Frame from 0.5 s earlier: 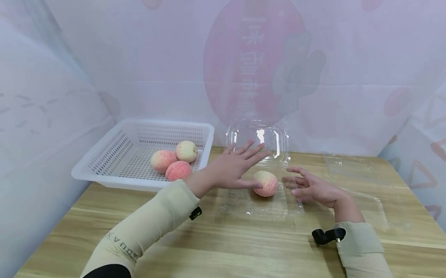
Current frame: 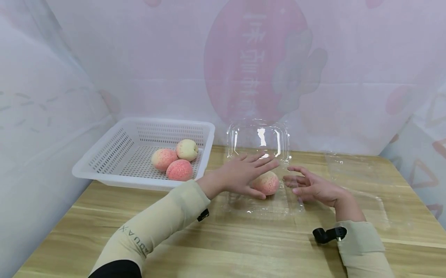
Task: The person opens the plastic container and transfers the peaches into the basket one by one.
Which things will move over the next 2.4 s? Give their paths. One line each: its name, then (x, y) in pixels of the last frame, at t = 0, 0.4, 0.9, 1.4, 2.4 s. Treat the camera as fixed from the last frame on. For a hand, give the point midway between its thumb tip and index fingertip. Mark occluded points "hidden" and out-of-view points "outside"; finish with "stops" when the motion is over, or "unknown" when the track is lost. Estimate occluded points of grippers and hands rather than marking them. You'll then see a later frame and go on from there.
left hand: (267, 179) (266, 183) (262, 187) (261, 191) unknown

